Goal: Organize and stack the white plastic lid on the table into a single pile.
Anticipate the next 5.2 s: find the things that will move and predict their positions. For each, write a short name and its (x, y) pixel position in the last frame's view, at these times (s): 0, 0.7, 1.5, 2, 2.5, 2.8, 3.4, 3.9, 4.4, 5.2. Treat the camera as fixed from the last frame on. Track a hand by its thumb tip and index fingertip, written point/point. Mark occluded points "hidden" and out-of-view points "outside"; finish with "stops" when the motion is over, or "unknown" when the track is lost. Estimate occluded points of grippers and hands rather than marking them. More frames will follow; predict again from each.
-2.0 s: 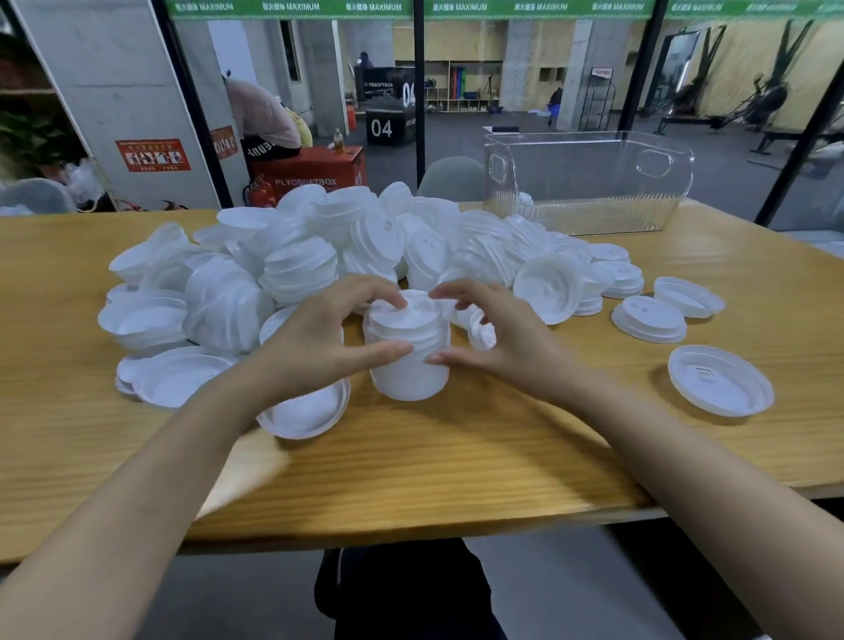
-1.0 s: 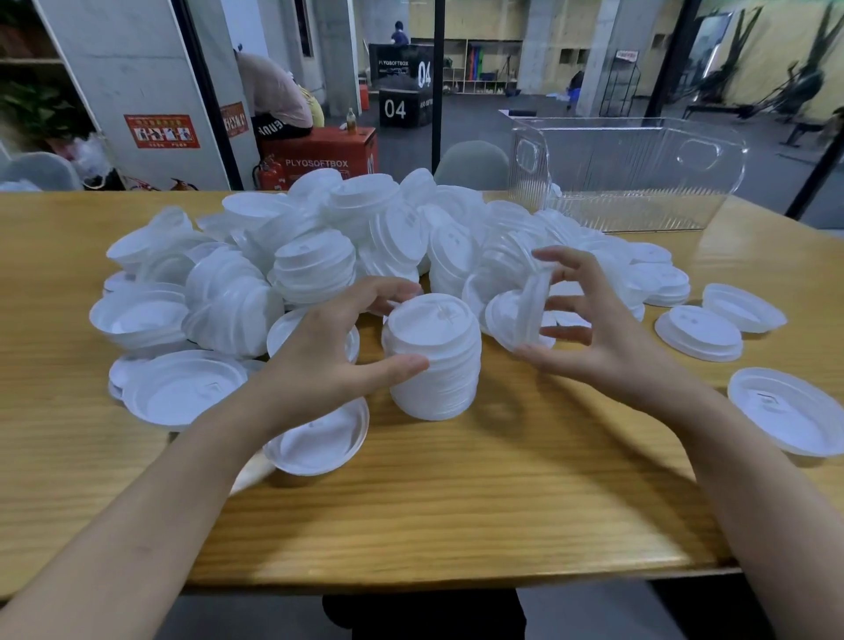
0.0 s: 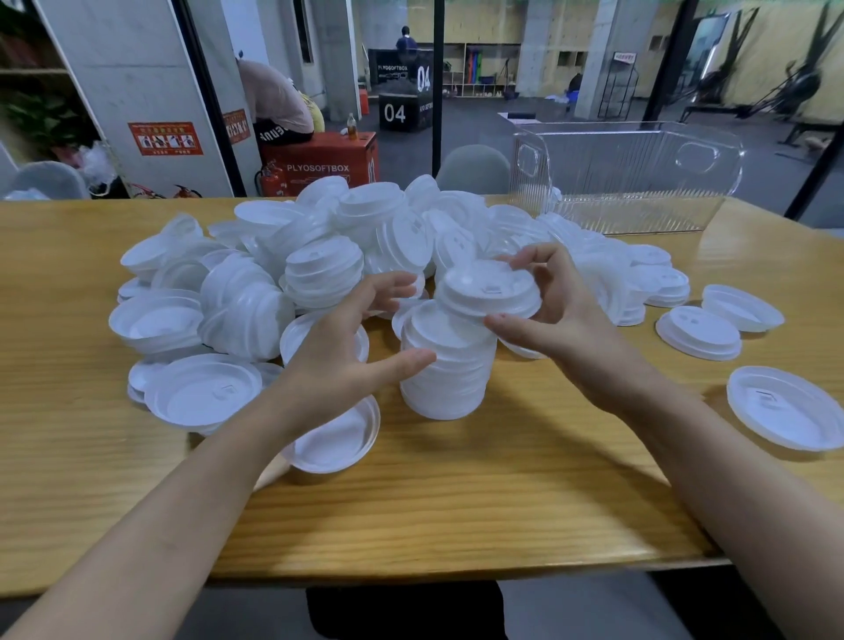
white plastic lid: (488, 289) (449, 320) (448, 323) (448, 323) (448, 323) hidden hidden hidden hidden hidden
white plastic lid: (522, 340) (522, 340) (522, 340) (525, 318) (503, 283) (448, 311) (446, 320) stops
white plastic lid: (600, 286) (600, 286) (600, 286) (600, 286) (600, 286) (600, 286) (600, 286) (597, 300) (555, 323) (537, 349)
left hand: (433, 357)/(421, 281) (427, 350)/(424, 289) (439, 359)/(437, 300) (437, 361)/(438, 301) (400, 333)/(403, 290) (389, 341)/(398, 304) (401, 355)/(413, 319) (405, 358)/(415, 317) stops
right hand: (490, 328)/(506, 273) (445, 368)/(436, 308) (518, 346)/(523, 324) (517, 343)/(522, 298) (513, 310)/(504, 280) (468, 351)/(459, 304) (461, 363)/(448, 312) (557, 336)/(563, 307) (562, 307)/(559, 290) (525, 380)/(523, 328)

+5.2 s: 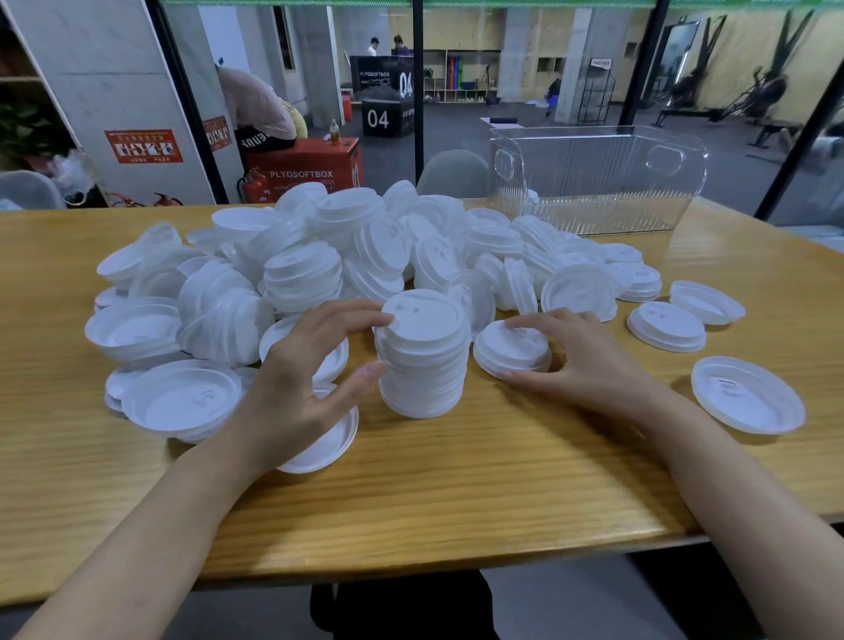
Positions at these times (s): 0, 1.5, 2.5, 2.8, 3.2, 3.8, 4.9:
white plastic lid: (512, 346) (421, 310) (420, 313) (420, 313) hidden hidden hidden
white plastic lid: hidden (495, 355) (511, 338) (468, 296) (423, 304) (418, 308) (424, 308)
left hand: (381, 363)/(391, 319) (379, 362)/(386, 312) (380, 362)/(389, 314) (377, 361)/(374, 300) (375, 360)/(373, 296) (378, 364)/(382, 307) (378, 364)/(382, 307)
right hand: (501, 376)/(499, 327) (426, 355)/(419, 302) (506, 368)/(504, 323) (470, 332)/(465, 281) (424, 347)/(414, 292) (448, 347)/(437, 301) (503, 305)/(524, 232)

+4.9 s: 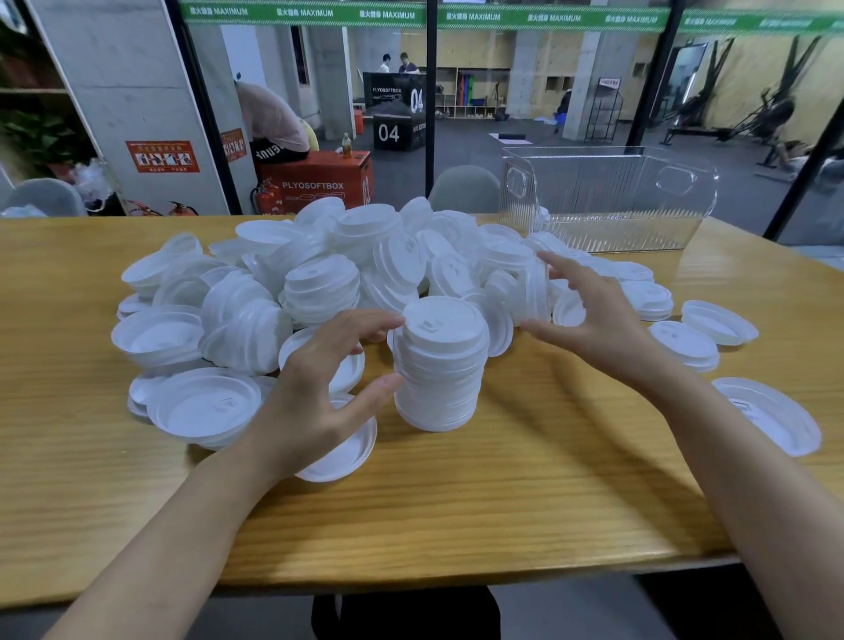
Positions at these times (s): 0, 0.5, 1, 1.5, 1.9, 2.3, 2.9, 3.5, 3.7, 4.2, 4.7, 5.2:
white plastic lid: (533, 290) (447, 308) (440, 318) (439, 317) (439, 317) (439, 317) (439, 317) hidden hidden hidden hidden hidden
white plastic lid: (334, 446) (334, 446) (334, 446) (334, 446) (334, 446) (327, 450) (324, 325) (428, 301) (436, 307) stops
left hand: (397, 377)/(401, 321) (394, 373)/(387, 305) (392, 374)/(388, 310) (387, 367)/(399, 313) (367, 377)/(374, 314) (356, 513)/(374, 401) (358, 375)/(333, 258) (444, 327)/(415, 277) (453, 343)/(424, 283) (438, 350)/(419, 283) (350, 384)/(320, 320) (338, 381)/(317, 375)
right hand: (517, 321)/(539, 250) (434, 347)/(427, 290) (429, 360)/(418, 306) (487, 336)/(471, 310) (496, 335)/(481, 301) (506, 353)/(499, 310) (520, 348)/(508, 309) (516, 353)/(505, 310) (510, 354)/(502, 311) (492, 369)/(486, 305) (490, 371)/(484, 311) (492, 371)/(491, 310)

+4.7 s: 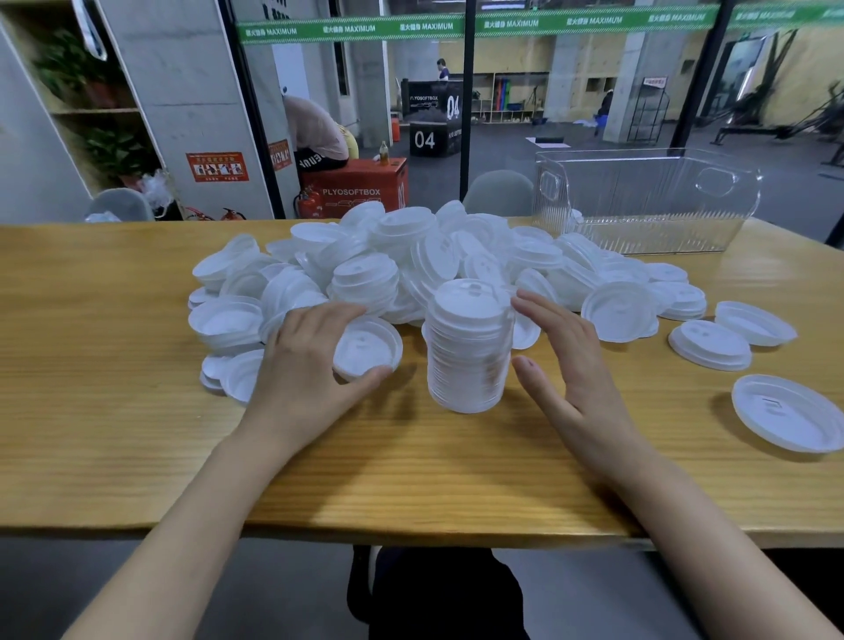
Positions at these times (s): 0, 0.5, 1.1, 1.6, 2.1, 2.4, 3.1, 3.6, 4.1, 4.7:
white plastic lid: (367, 348) (370, 343) (388, 363) (383, 351) (387, 346) (380, 326) (467, 279) (472, 298) stops
white plastic lid: (364, 271) (364, 271) (364, 271) (364, 271) (364, 271) (364, 271) (364, 271) (364, 271) (364, 271) (358, 303)
left hand: (390, 364)/(364, 309) (378, 364)/(359, 360) (352, 347)/(369, 344) (402, 373)/(384, 336) (395, 371)/(385, 336) (400, 341)/(381, 313) (474, 308)/(464, 270) (480, 327)/(473, 282) (409, 362)/(395, 326) (397, 347)/(378, 324)
right hand: (516, 354)/(511, 301) (518, 355)/(518, 301) (520, 353)/(520, 303) (521, 354)/(517, 305) (520, 354)/(518, 305) (520, 354)/(517, 305) (524, 349)/(528, 295) (516, 355)/(508, 304) stops

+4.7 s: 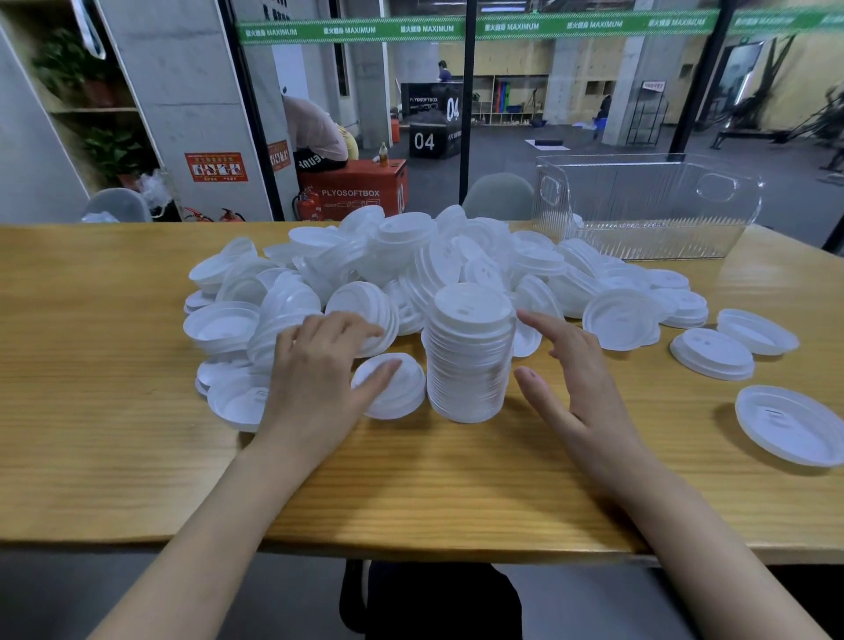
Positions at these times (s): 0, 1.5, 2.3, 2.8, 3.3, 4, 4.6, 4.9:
white plastic lid: (389, 380) (475, 302) (474, 301) (474, 301) (474, 301) (474, 301) (474, 301) hidden
white plastic lid: (357, 314) (367, 317) (373, 320) (372, 324) (361, 313) (379, 340) (440, 271) (473, 286)
left hand: (397, 356)/(378, 332) (493, 335)/(482, 290) (401, 348)/(374, 294) (397, 333)/(381, 280) (351, 285)/(353, 274) (399, 372)/(377, 293) (459, 298)/(437, 244) (481, 301)/(471, 254)
right hand: (521, 367)/(516, 313) (524, 357)/(527, 298) (524, 326)/(513, 279) (523, 333)/(514, 284) (522, 334)/(514, 288) (521, 336)/(513, 290) (524, 332)/(519, 289) (532, 326)/(530, 282)

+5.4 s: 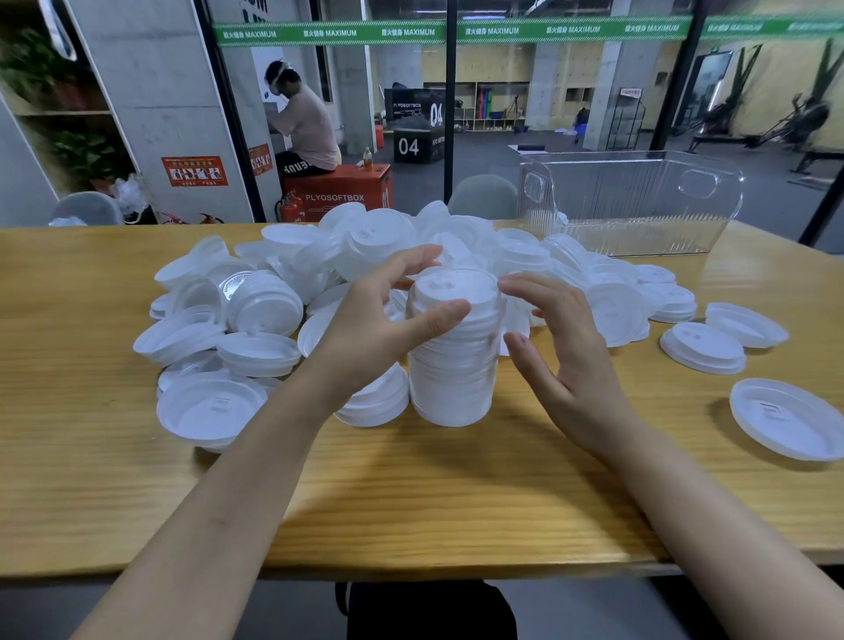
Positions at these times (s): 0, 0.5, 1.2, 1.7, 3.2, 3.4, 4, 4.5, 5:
white plastic lid: (371, 389) (371, 389) (369, 380) (346, 297) (457, 284) (457, 284) (457, 284) (457, 284) hidden
white plastic lid: hidden hidden hidden (365, 391) (365, 391) (363, 384) (363, 360) (404, 249) (457, 279)
left hand: (467, 308)/(447, 245) (412, 334)/(396, 281) (383, 395)/(368, 361) (354, 311)/(337, 284) (379, 396)/(358, 367) (384, 414)/(360, 372) (372, 381)/(351, 352) (402, 265)/(389, 235) (453, 302)/(442, 261)

